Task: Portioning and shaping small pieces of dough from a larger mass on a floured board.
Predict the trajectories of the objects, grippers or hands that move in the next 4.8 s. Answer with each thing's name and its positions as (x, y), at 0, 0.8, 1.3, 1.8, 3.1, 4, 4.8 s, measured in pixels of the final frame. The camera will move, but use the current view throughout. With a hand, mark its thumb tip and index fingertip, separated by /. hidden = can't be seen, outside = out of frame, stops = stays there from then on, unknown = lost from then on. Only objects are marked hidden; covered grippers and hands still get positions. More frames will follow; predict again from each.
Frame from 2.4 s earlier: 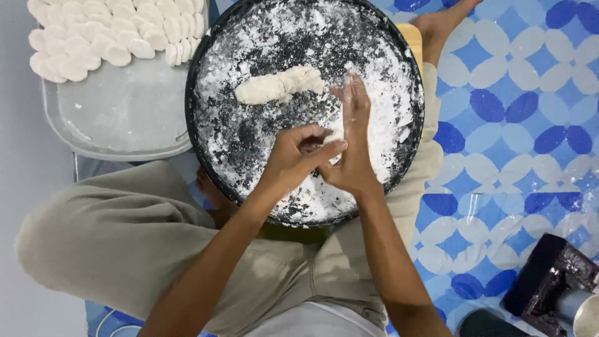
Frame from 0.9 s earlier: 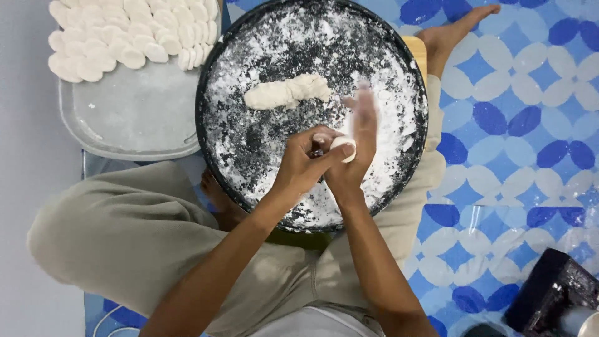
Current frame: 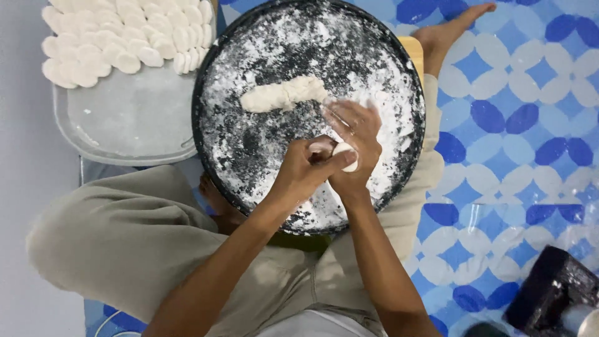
small white dough disc: (345, 156) (346, 157) (331, 155) (327, 159) (330, 145) (328, 142) (326, 135)
left hand: (348, 155)/(329, 167) (345, 163)/(338, 168) (340, 162)/(334, 158) (338, 140)/(339, 139) (329, 156)/(326, 157) (319, 131)/(331, 141) (328, 142)/(325, 135)
right hand: (344, 157)/(321, 113) (324, 163)/(321, 110) (317, 150)/(309, 118) (312, 147)/(317, 110) (317, 142)/(315, 114) (308, 144)/(322, 116) (319, 141)/(328, 117)

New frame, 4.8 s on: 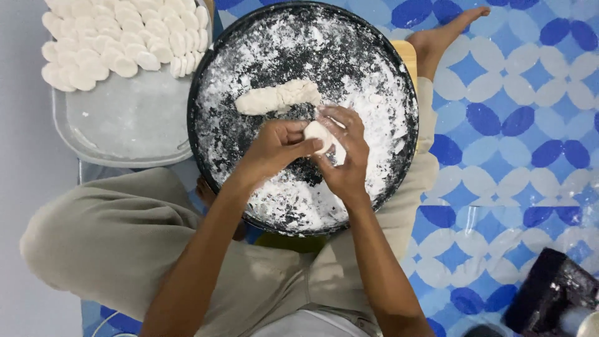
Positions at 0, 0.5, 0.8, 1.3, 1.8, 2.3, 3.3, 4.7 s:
left hand: (319, 143)/(318, 137) (333, 140)/(330, 137) (329, 140)/(327, 142) (333, 143)/(330, 139) (322, 134)/(323, 129) (332, 146)/(326, 132) (315, 131)/(318, 134) (294, 129)/(296, 124)
right hand: (311, 143)/(318, 119) (312, 138)/(322, 108) (314, 142)/(317, 118) (314, 146)/(317, 116) (309, 142)/(322, 119) (315, 141)/(315, 118) (306, 144)/(318, 124) (311, 155)/(327, 139)

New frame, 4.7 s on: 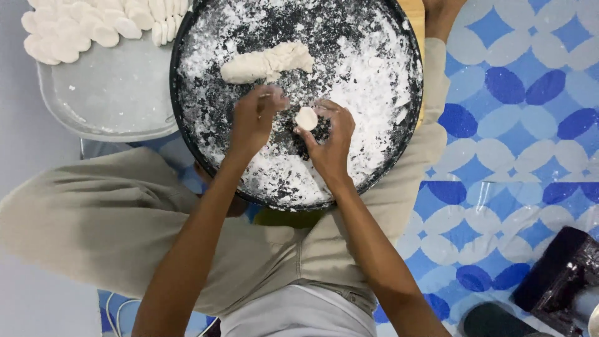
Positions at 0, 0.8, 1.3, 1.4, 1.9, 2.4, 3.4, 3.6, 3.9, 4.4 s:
left hand: (278, 97)/(282, 92) (300, 157)/(304, 124) (302, 157)/(301, 111) (296, 147)/(292, 104) (294, 136)/(296, 113) (294, 132)/(297, 119) (302, 129)/(305, 127) (299, 131)/(303, 126) (301, 127)/(302, 121) (301, 124)/(304, 115)
right hand: (300, 127)/(316, 108) (312, 130)/(313, 121) (311, 127)/(308, 118) (313, 130)/(311, 113) (305, 138)/(307, 117) (304, 136)/(306, 119) (309, 131)/(309, 123) (309, 130)/(309, 124) (310, 130)/(314, 117) (312, 127)/(314, 114)

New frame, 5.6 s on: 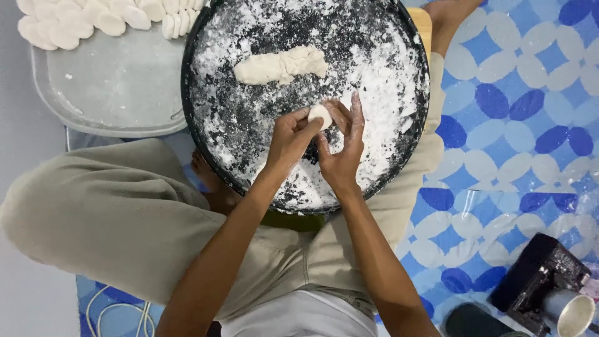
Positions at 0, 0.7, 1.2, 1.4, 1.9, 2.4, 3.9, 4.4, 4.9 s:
small white dough disc: (320, 117) (323, 119) (325, 121) (326, 122) (328, 126) (320, 123) (315, 128) hidden hidden
left hand: (326, 121)/(318, 113) (319, 119)/(318, 112) (325, 125)/(323, 119) (321, 121)/(321, 121) (333, 131)/(333, 127) (323, 112)/(321, 110) (319, 129)/(313, 117) (301, 115)/(301, 111) (344, 172)/(331, 126)
right hand: (317, 127)/(359, 94) (319, 133)/(355, 98) (316, 131)/(360, 97) (315, 132)/(359, 97) (320, 133)/(366, 93) (315, 132)/(366, 100) (314, 142)/(317, 118) (335, 120)/(332, 114) (360, 121)/(356, 111)

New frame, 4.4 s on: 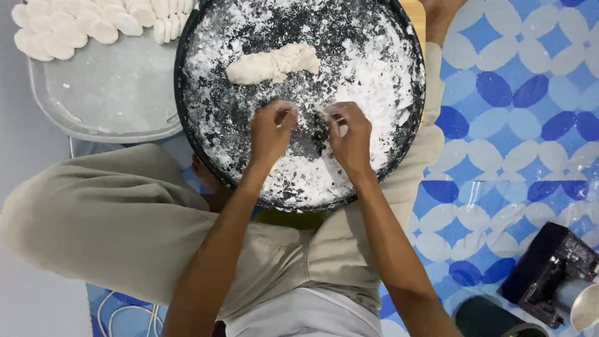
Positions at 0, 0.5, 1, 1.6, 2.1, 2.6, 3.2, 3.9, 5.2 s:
small white dough disc: hidden hidden hidden (320, 127) (360, 95) (335, 118) (309, 143) (362, 92) (325, 109)
left hand: (295, 112)/(295, 108) (341, 167)/(326, 122) (338, 165)/(326, 121) (260, 138)/(253, 93) (269, 145)/(262, 114) (270, 148)/(267, 121) stops
right hand: (330, 116)/(326, 110) (355, 116)/(350, 105) (352, 115)/(350, 105) (321, 134)/(323, 122) (364, 86)/(375, 73) (326, 131)/(354, 95) (316, 150)/(311, 133) (368, 104)/(365, 93) (330, 115)/(333, 101)

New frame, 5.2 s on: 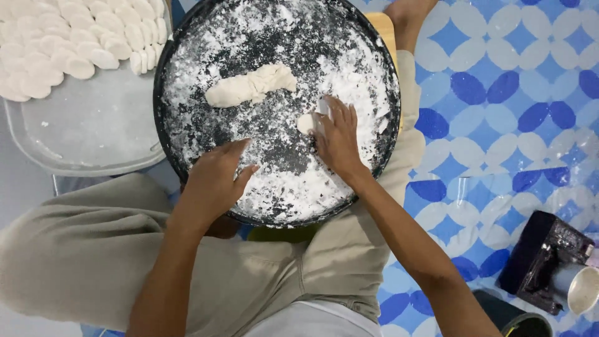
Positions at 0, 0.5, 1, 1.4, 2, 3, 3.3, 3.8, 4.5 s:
small white dough disc: (307, 124) (280, 126) (262, 121) (283, 128) hidden (319, 121) (297, 143) (269, 145) hidden
left hand: (256, 167)/(249, 143) (258, 163)/(249, 138) (255, 127)/(257, 118) (244, 121)/(250, 128) (255, 132)/(259, 126) (278, 154)/(279, 146) (278, 161)/(278, 145) (258, 149)/(256, 149) (58, 84)/(47, 75)
right hand: (312, 129)/(314, 115) (289, 131)/(284, 122) (282, 128)/(270, 113) (286, 128)/(285, 124) (329, 124)/(347, 95) (319, 133)/(316, 111) (307, 149)/(306, 139) (274, 153)/(276, 152) (289, 160)/(284, 152)

